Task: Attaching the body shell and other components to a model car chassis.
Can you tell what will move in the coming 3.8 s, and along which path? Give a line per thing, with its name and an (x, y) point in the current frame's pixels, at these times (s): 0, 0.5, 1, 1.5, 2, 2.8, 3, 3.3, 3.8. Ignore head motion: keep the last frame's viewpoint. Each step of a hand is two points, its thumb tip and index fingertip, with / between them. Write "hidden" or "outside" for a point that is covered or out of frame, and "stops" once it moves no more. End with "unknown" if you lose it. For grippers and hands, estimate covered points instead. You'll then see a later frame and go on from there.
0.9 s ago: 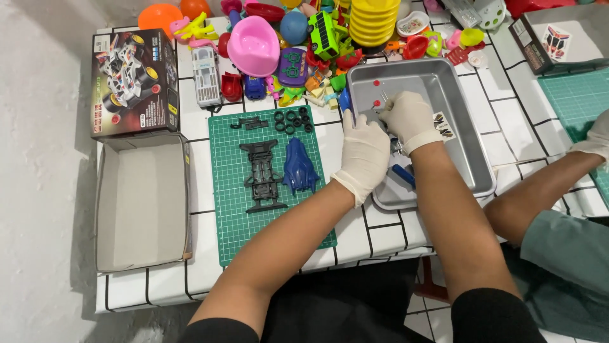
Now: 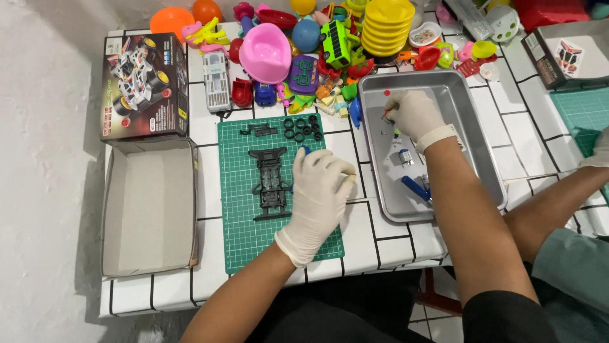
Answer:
small red roller: (385, 115) hidden hidden hidden (281, 130) (245, 172) stops
small red roller: (387, 92) (387, 92) hidden hidden hidden (236, 162) hidden hidden hidden
left hand: (355, 175)/(352, 174) (281, 198)/(276, 199) (263, 210)/(259, 211) (246, 217)/(240, 220) (229, 179)/(227, 178) (240, 166)/(234, 162) (237, 165)/(231, 156) (236, 164)/(230, 153) (235, 159)/(232, 152)
right hand: (391, 114)/(387, 110) (395, 101)/(395, 91) (395, 93)/(393, 90) (392, 91)/(389, 88) (277, 135)/(278, 120) (242, 163)/(238, 160) (240, 164)/(235, 163) (245, 162)/(239, 159) (246, 162)/(243, 161)

